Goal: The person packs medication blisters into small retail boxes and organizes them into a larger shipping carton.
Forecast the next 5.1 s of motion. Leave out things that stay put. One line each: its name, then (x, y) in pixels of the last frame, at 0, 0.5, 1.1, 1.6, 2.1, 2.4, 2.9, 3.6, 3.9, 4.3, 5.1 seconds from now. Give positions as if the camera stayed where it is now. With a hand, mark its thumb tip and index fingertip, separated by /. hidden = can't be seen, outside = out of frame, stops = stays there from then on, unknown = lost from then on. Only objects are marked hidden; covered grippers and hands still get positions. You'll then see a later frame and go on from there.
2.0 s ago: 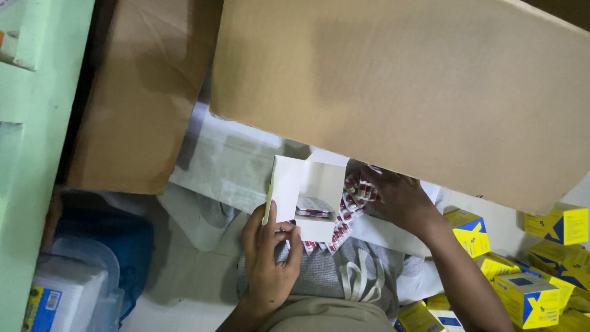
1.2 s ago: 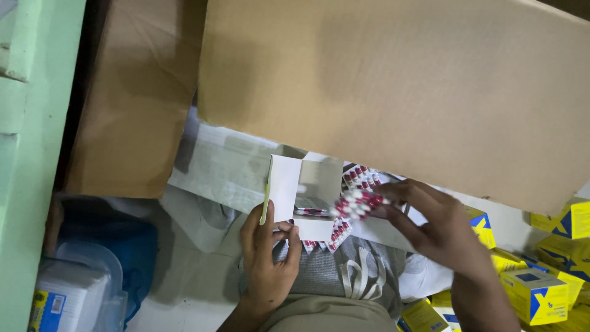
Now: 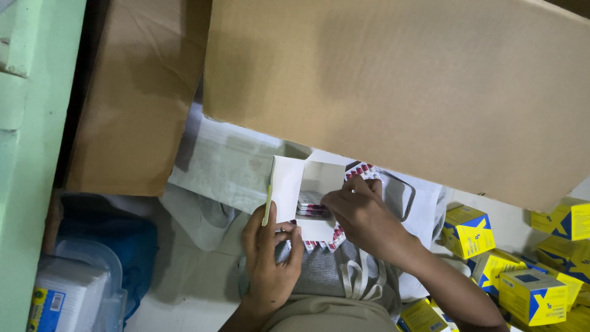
red and white capsule blister pack: (360, 171) (358, 177) (360, 188) (345, 194) (317, 196) (316, 196) (312, 197) (314, 195) (314, 194) (313, 195) hidden
red and white capsule blister pack: hidden hidden hidden (355, 183) (355, 183) (355, 183) (355, 183) (355, 183) (351, 187) (353, 201) (309, 198)
right hand: (335, 216)/(325, 203) (374, 187)/(367, 173) (375, 204)/(369, 196) (361, 206)/(366, 194) (341, 201)/(337, 194) (331, 214)/(326, 193) (332, 211)/(321, 195) (373, 194)/(364, 183) (360, 204)/(348, 167) (374, 210)/(371, 199) (328, 205)/(317, 189)

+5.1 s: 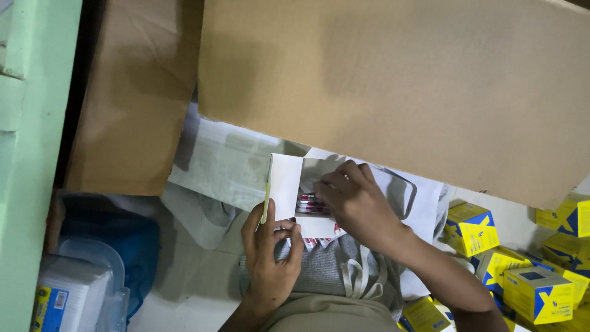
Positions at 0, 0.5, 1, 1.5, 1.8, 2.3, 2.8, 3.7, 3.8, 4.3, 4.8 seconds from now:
red and white capsule blister pack: (312, 196) (313, 189) (320, 187) (318, 188) (319, 188) hidden hidden hidden hidden hidden hidden
red and white capsule blister pack: hidden hidden (350, 198) (361, 202) (354, 187) (318, 173) (316, 185) (318, 189) (323, 189) (326, 184) (323, 183)
red and white capsule blister pack: hidden hidden (344, 222) (344, 222) (344, 222) (344, 222) (344, 222) (344, 222) (344, 222) (348, 224) (370, 246)
right hand: (331, 203)/(320, 187) (342, 204)/(322, 181) (358, 200)/(346, 179) (382, 211)/(380, 199) (383, 200)/(381, 187) (339, 192)/(337, 178) (339, 203)/(319, 178) (348, 203)/(323, 173) (362, 207)/(343, 182) (346, 233)/(340, 209) (387, 256)/(379, 240)

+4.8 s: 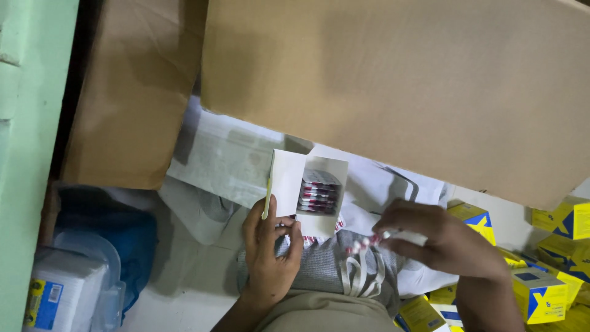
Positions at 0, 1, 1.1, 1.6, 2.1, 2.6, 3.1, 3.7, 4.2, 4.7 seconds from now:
red and white capsule blister pack: (368, 243) (314, 179) (314, 179) (322, 172) (323, 171) (322, 173) hidden hidden hidden hidden
red and white capsule blister pack: (337, 226) (337, 226) (337, 226) (333, 232) (330, 237) (375, 234) (325, 175) (318, 169) (318, 171) (324, 161)
right hand: (383, 253)/(376, 237) (331, 193)/(316, 170) (336, 197)/(316, 170) (344, 242)/(343, 234) (348, 241)/(339, 221) (388, 242)/(383, 227) (345, 181)/(345, 167) (331, 182)/(325, 159) (339, 185)/(322, 168) (365, 241)/(358, 220)

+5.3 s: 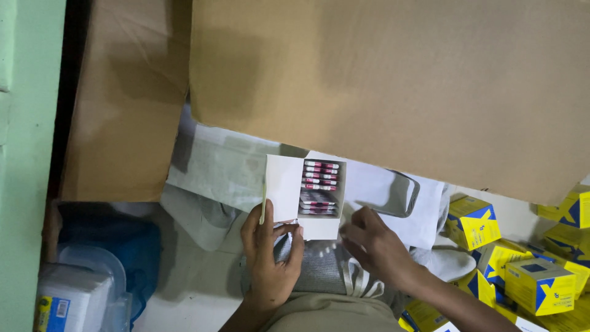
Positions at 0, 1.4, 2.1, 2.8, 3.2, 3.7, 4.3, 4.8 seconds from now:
small open medicine box: (310, 193) (309, 197) (309, 198) (307, 196) (309, 194) (307, 193) (298, 189) (292, 193)
red and white capsule blister pack: (324, 247) (314, 207) (311, 199) (309, 198) (312, 194) (311, 188) hidden hidden
red and white capsule blister pack: (290, 227) (290, 227) (290, 227) (290, 227) (290, 227) (290, 227) (305, 239) (357, 224)
left hand: (299, 234)/(270, 203) (299, 235)/(269, 204) (303, 235)/(274, 204) (300, 235)/(268, 204) (303, 234)/(272, 203) (298, 232)/(268, 202) (286, 231)/(255, 201) (273, 233)/(250, 202)
right hand: (345, 246)/(344, 235) (354, 220)/(332, 201) (330, 207)/(315, 195) (329, 204)/(321, 185) (332, 207)/(320, 191) (327, 198)/(323, 174) (323, 241)/(320, 210) (371, 234)/(368, 219)

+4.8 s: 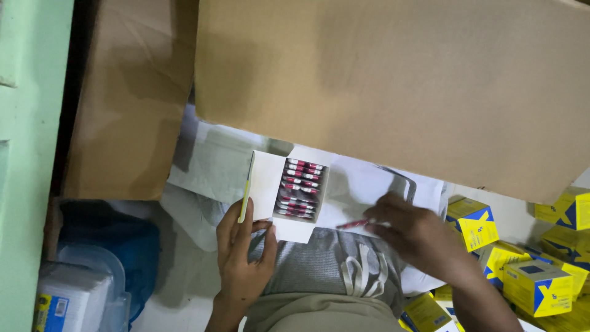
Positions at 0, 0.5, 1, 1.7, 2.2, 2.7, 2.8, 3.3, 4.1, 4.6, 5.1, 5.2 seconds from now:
red and white capsule blister pack: (356, 223) (305, 202) (296, 194) (293, 194) (291, 190) (290, 187) (290, 187) hidden hidden hidden hidden hidden
folded paper leaflet: (374, 186) (374, 186) (374, 186) (374, 186) (374, 186) (374, 186) (374, 186) (374, 186) (374, 186) (381, 189) (386, 200) (386, 201)
right hand: (370, 233)/(367, 218) (332, 213)/(324, 199) (319, 204)/(308, 188) (299, 203)/(299, 191) (311, 204)/(295, 189) (307, 201)/(296, 189) (303, 201)/(295, 191) (329, 193)/(324, 180) (315, 196)/(311, 196) (401, 190)/(384, 172) (398, 232)/(395, 218) (394, 240)/(396, 230)

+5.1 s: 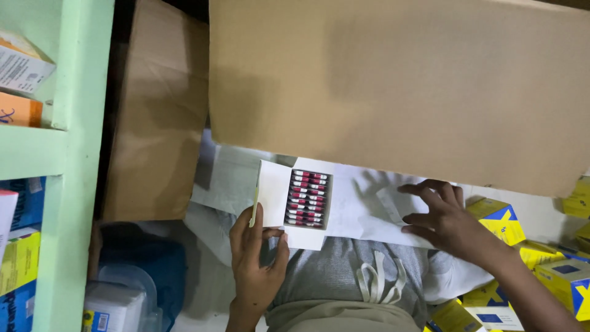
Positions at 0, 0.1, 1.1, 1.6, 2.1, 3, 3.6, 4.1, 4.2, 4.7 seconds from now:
folded paper leaflet: (393, 204) (392, 205) (306, 197) (298, 198) stops
right hand: (406, 235)/(403, 222) (402, 243)/(404, 233) (306, 200)/(299, 203) (292, 212)/(287, 174) (334, 216)/(327, 180) (316, 209)/(308, 176) (324, 209)/(310, 173) (327, 207)/(315, 172) (332, 210)/(316, 172) (323, 208)/(300, 177)

